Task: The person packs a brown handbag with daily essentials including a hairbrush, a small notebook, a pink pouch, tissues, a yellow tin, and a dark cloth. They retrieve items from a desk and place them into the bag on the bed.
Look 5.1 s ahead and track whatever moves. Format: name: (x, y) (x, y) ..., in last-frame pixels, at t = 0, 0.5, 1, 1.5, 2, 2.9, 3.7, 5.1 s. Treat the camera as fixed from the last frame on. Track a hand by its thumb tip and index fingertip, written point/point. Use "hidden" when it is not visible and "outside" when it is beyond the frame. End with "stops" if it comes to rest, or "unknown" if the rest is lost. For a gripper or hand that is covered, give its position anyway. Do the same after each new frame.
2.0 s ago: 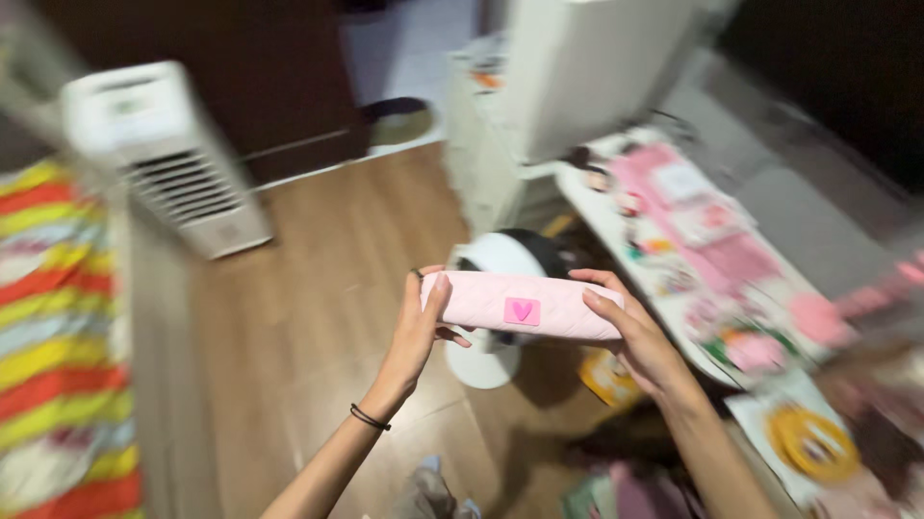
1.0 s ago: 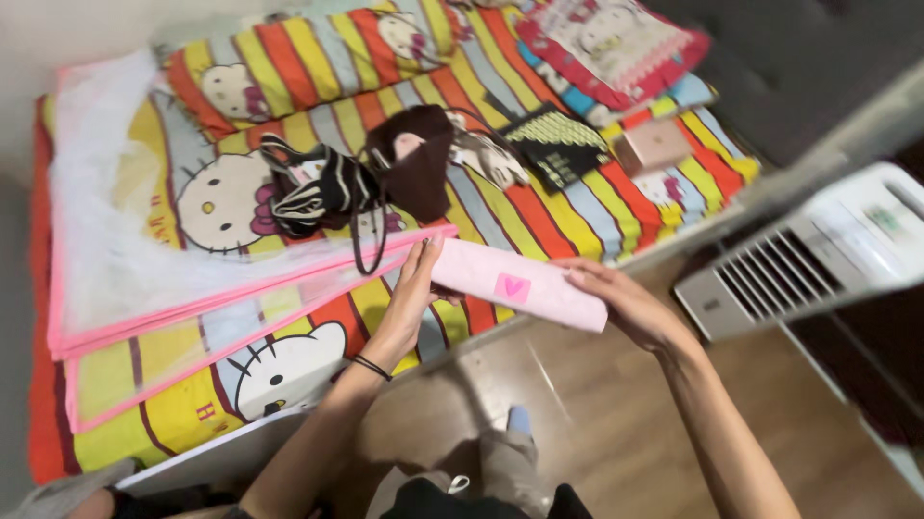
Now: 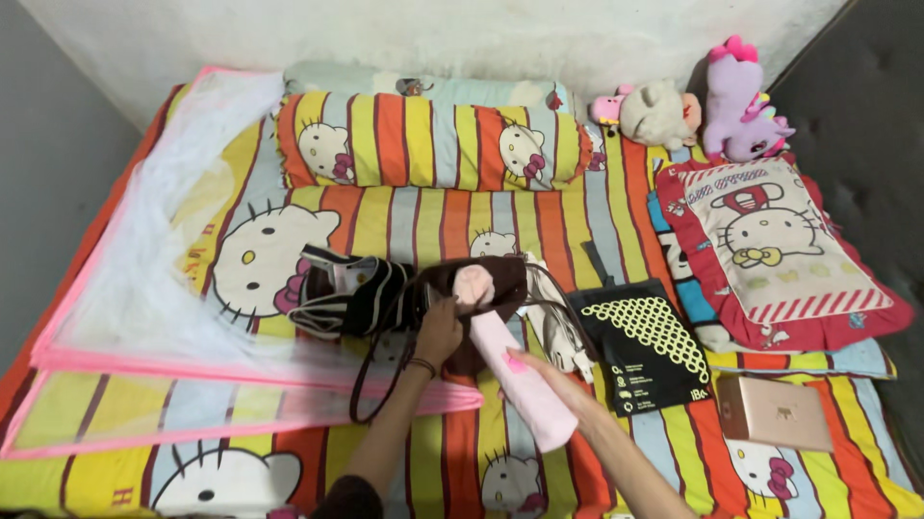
pink pencil pouch with heart: (521, 379) (482, 307) (465, 306) (447, 297) (446, 295) (447, 285) hidden hidden
brown handbag: (471, 298) (478, 305) (469, 307) (477, 315) (482, 326) (480, 319) (477, 303) (477, 303)
left hand: (456, 319)/(456, 297) (477, 394)/(475, 378) (461, 369)/(461, 369) (461, 323)/(457, 312) (466, 319)/(458, 299) (472, 319)/(473, 308) outside unknown
right hand: (512, 354)/(501, 374) (473, 287)/(473, 299) (455, 308)/(460, 311) (457, 314)/(461, 302) (459, 304)/(474, 291) (472, 314)/(468, 280) (350, 478)/(290, 429) unknown

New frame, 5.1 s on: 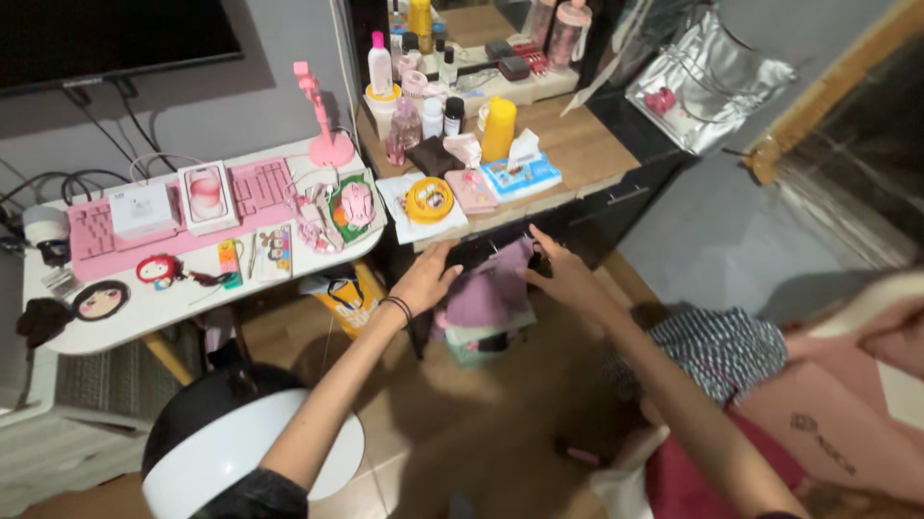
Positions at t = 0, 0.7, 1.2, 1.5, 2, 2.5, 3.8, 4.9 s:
blue tissue pack: (518, 173) (526, 176) (522, 185) (532, 182) (553, 155) (552, 149) outside outside
left hand: (459, 270)/(455, 244) (514, 203)/(504, 190) (513, 201)/(494, 201) (506, 197)/(496, 196) (512, 157)/(511, 168) (515, 153)/(513, 155) outside outside
right hand: (520, 275)/(537, 227) (544, 175)/(557, 167) (537, 187)/(550, 181) (552, 177)/(548, 183) (580, 154)/(569, 160) (585, 157)/(571, 163) outside outside

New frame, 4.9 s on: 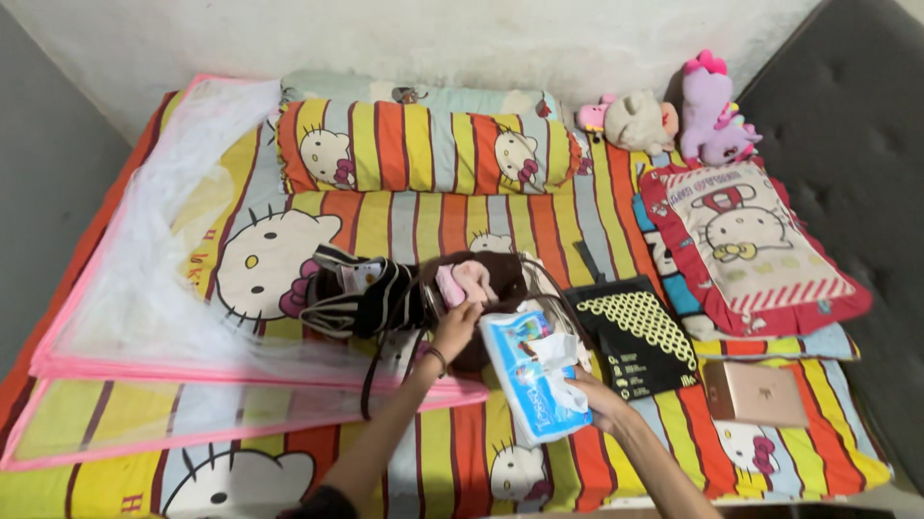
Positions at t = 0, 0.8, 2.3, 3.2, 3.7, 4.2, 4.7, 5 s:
blue tissue pack: (536, 373) (462, 300) (447, 336) stops
brown handbag: (474, 300) (468, 298) (463, 358) stops
left hand: (481, 308)/(484, 311) (484, 372)/(486, 357) outside unknown
right hand: (557, 383)/(546, 367) (464, 297)/(459, 294) (326, 496)/(282, 473) unknown

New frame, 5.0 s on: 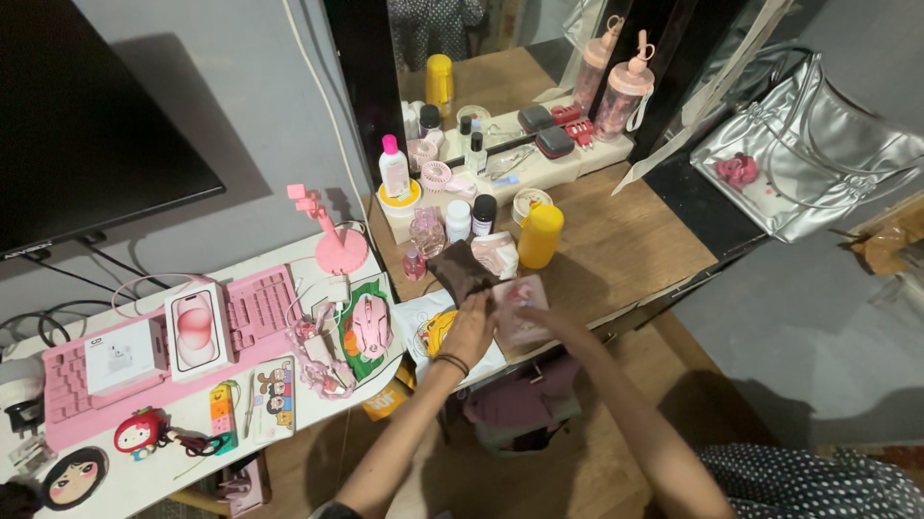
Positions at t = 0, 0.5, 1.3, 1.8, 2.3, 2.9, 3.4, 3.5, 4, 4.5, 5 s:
small pink cartoon wallet: (521, 310) (557, 314) outside outside hidden hidden hidden hidden hidden hidden hidden
left hand: (496, 317)/(487, 292) (539, 314)/(532, 288) outside outside unknown
right hand: (521, 309)/(515, 313) (571, 315)/(556, 295) outside outside unknown

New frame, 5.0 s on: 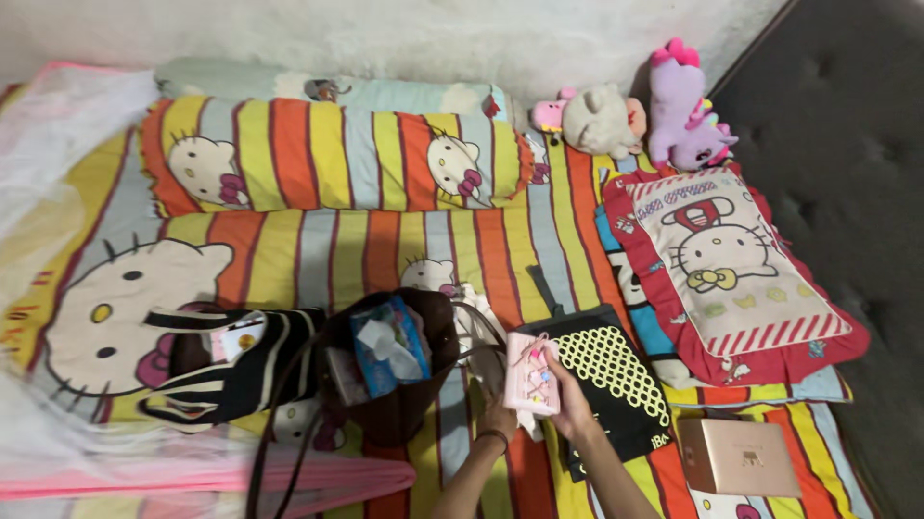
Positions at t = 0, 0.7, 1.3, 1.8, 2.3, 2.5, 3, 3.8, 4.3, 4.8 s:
small pink cartoon wallet: (533, 373) (508, 417) (509, 447) (520, 431) (507, 401) (487, 415) (492, 413) (526, 490) hidden hidden
small white handbag: (488, 353) (492, 406) (489, 398) (499, 398) (489, 407) (489, 410) (495, 410) (494, 370) (494, 370) hidden
left hand: (515, 398)/(509, 385) (494, 467)/(487, 435) (495, 437)/(471, 399) (505, 445)/(488, 389) (501, 450)/(491, 390) (479, 436)/(464, 383) (485, 443)/(480, 398) (354, 443)/(342, 382) outside unknown
right hand: (548, 356)/(527, 359) (518, 393)/(496, 403) (519, 420)/(503, 428) (526, 405)/(521, 393) (495, 384)/(505, 352) (485, 401)/(481, 370) (501, 408)/(488, 385) (491, 413)/(484, 337) outside unknown

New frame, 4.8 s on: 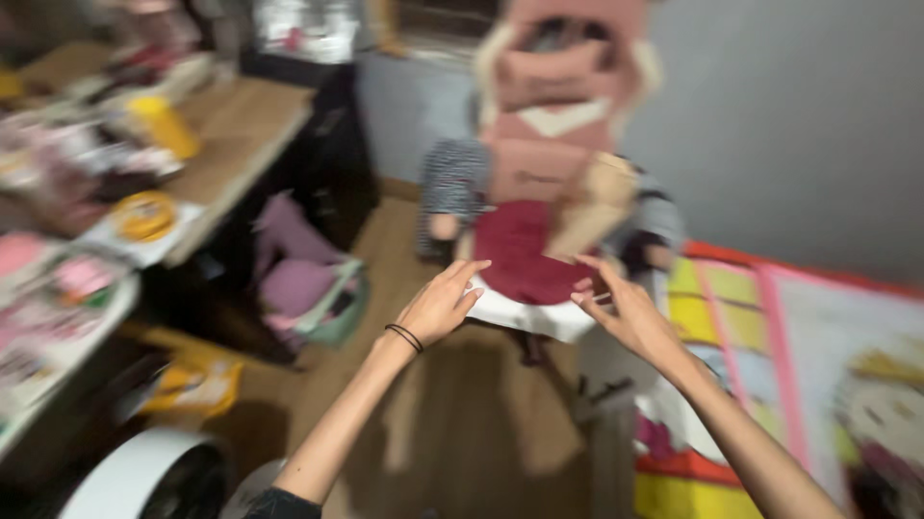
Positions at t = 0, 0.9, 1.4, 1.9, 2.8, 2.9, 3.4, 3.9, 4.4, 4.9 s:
round yellow cartoon tin: (144, 216) (144, 216) (144, 216) (180, 188) (79, 72) (82, 71) (105, 46) (246, 72) (491, 208) (767, 455)
left hand: (478, 292)/(483, 263) (186, 246)/(174, 235) (205, 236)/(192, 244) (212, 227)/(207, 239) (130, 138)/(129, 144) (133, 138)/(133, 140) (147, 111)/(172, 116) (314, 115)/(328, 123) (526, 208)/(539, 224) (807, 452)/(822, 465)
right hand: (576, 301)/(577, 258) (238, 188)/(222, 169) (205, 200)/(209, 203) (215, 205)/(225, 219) (165, 125)/(169, 128) (167, 126)/(172, 124) (207, 98)/(213, 119) (325, 107)/(331, 121) (542, 222)/(544, 240) (758, 467)/(828, 490)

